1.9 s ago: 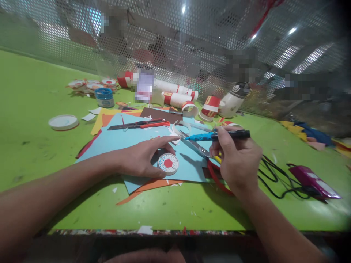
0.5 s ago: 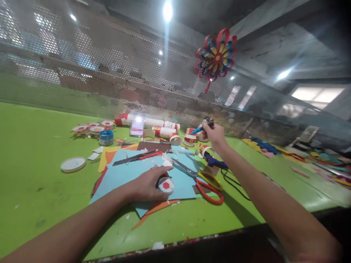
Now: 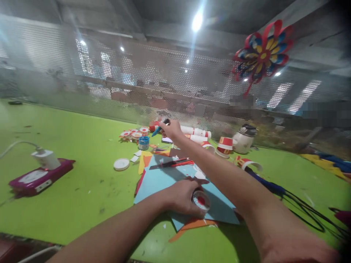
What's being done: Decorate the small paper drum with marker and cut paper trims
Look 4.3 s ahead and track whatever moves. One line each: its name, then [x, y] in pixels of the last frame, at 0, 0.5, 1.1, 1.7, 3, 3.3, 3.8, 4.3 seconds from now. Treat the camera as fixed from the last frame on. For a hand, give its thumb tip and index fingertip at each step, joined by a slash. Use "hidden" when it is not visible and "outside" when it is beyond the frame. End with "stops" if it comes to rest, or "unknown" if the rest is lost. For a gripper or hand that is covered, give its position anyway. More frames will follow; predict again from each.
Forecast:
black marker with blue tip: [161, 128] [148, 135] stops
small dotted paper drum: [201, 201] [201, 200] [202, 201] [203, 201] [196, 174] [193, 173] [186, 156] [191, 152]
scissors with red and yellow handles: [220, 194] [220, 194] [220, 194] [220, 194] [239, 197] [238, 195] [246, 194] [248, 178]
left hand: [206, 220]/[210, 189] [205, 221]/[213, 187] [205, 216]/[208, 181] [203, 215]/[209, 182] [197, 181]/[197, 160] [198, 179]/[192, 160] [194, 158]/[182, 145] [197, 155]/[189, 146]
right hand: [159, 123]/[160, 123] [145, 127]/[146, 126] [237, 162]/[242, 173] [243, 167]/[236, 172] [250, 209]/[240, 193] [254, 212]/[236, 192] [249, 206]/[239, 192] [248, 195]/[232, 174]

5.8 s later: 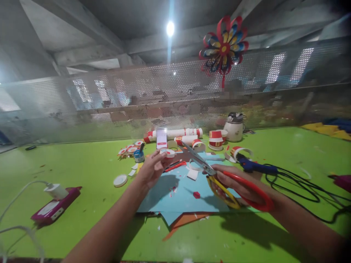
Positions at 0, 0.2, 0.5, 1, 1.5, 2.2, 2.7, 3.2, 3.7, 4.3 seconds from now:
small dotted paper drum: [167, 153] [168, 156] [168, 158] [166, 156] [169, 159] [170, 164] [168, 162] [172, 165] [172, 164] [168, 162]
scissors with red and yellow handles: [211, 172] [210, 177] [212, 184] [211, 185] [210, 186] [209, 186] [208, 185] [209, 189] [210, 185] [211, 191]
left hand: [168, 154]/[168, 150] [168, 156]/[169, 149] [167, 159]/[169, 150] [164, 157]/[167, 149] [168, 158]/[169, 154] [172, 165]/[173, 154] [165, 158]/[174, 156] [171, 159]/[179, 161] [172, 163]/[176, 154] [174, 172]/[166, 146]
right hand: [215, 175]/[213, 185] [217, 184]/[215, 193] [215, 190]/[205, 191] [217, 195]/[205, 191] [215, 192]/[201, 191] [213, 190]/[205, 197] [214, 189]/[203, 197] [213, 190]/[204, 197] [214, 187]/[208, 199] [223, 215]/[207, 196]

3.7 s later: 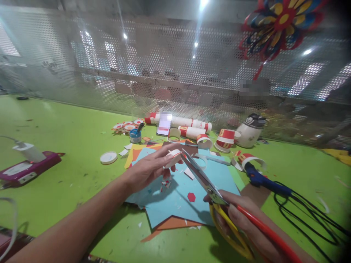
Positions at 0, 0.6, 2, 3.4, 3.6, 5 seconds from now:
small dotted paper drum: [173, 157] [168, 154] [166, 155] [184, 175] [192, 190] [201, 208]
scissors with red and yellow handles: [217, 197] [214, 203] [218, 209] [238, 187] [235, 187] [218, 186]
left hand: [174, 157]/[180, 146] [174, 171]/[170, 133] [170, 184]/[169, 134] [186, 195]/[188, 146] [190, 209]/[199, 158] [201, 230]/[209, 197]
right hand: [226, 206]/[208, 212] [228, 244]/[206, 205] [216, 215]/[206, 200] [223, 196]/[218, 184] [224, 195]/[218, 182] [207, 194]/[206, 200]

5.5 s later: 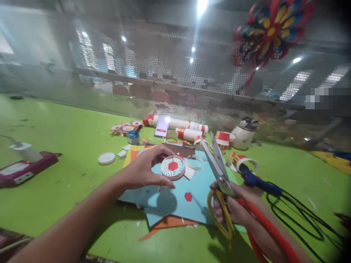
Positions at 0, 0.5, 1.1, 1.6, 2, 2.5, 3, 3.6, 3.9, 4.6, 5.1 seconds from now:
small dotted paper drum: [173, 167] [163, 154] [164, 155] [164, 156] [165, 156] [166, 157] [166, 157] [167, 157] [168, 155] [167, 156] [167, 158]
scissors with red and yellow handles: [211, 195] [209, 207] [210, 205] [212, 205] [213, 204] [212, 204] [211, 206] [212, 208] [211, 205] [214, 206] [215, 208]
left hand: [174, 189]/[173, 159] [169, 177]/[161, 148] [170, 176]/[162, 147] [171, 177]/[163, 149] [172, 175]/[164, 149] [173, 175]/[166, 151] [172, 175]/[167, 151] [172, 174]/[169, 151] [171, 174]/[171, 145] [165, 171]/[177, 140] [163, 173]/[177, 140]

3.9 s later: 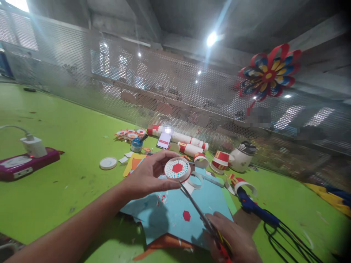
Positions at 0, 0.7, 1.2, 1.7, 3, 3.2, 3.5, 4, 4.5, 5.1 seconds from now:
small dotted paper drum: [178, 169] [179, 171] [179, 173] [179, 173] [178, 173] [179, 173] [178, 176] stops
scissors with red and yellow handles: [211, 229] [215, 230] [217, 232] [216, 232] stops
left hand: [180, 189]/[181, 161] [177, 185]/[189, 157] [175, 188]/[188, 157] [175, 188]/[188, 159] [177, 187]/[188, 161] [176, 187]/[188, 161] [174, 194]/[188, 161] [172, 197]/[188, 161] [174, 196]/[190, 161] [174, 195]/[190, 161]
right hand: [212, 233]/[200, 220] [211, 232]/[199, 224] [211, 239]/[200, 232] [213, 234]/[199, 225] [211, 234]/[201, 226] [210, 234]/[198, 228] [208, 238]/[200, 236] stops

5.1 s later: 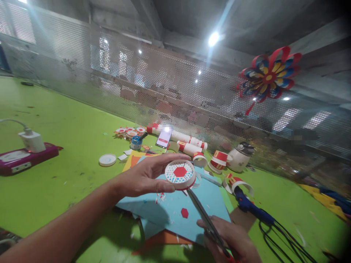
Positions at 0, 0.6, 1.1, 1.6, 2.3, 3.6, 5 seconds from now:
left hand: [175, 192]/[191, 159] [175, 193]/[191, 159] [176, 190]/[191, 161] [171, 187]/[184, 164] [178, 185]/[177, 162] [185, 187]/[177, 169] [184, 183]/[184, 161]

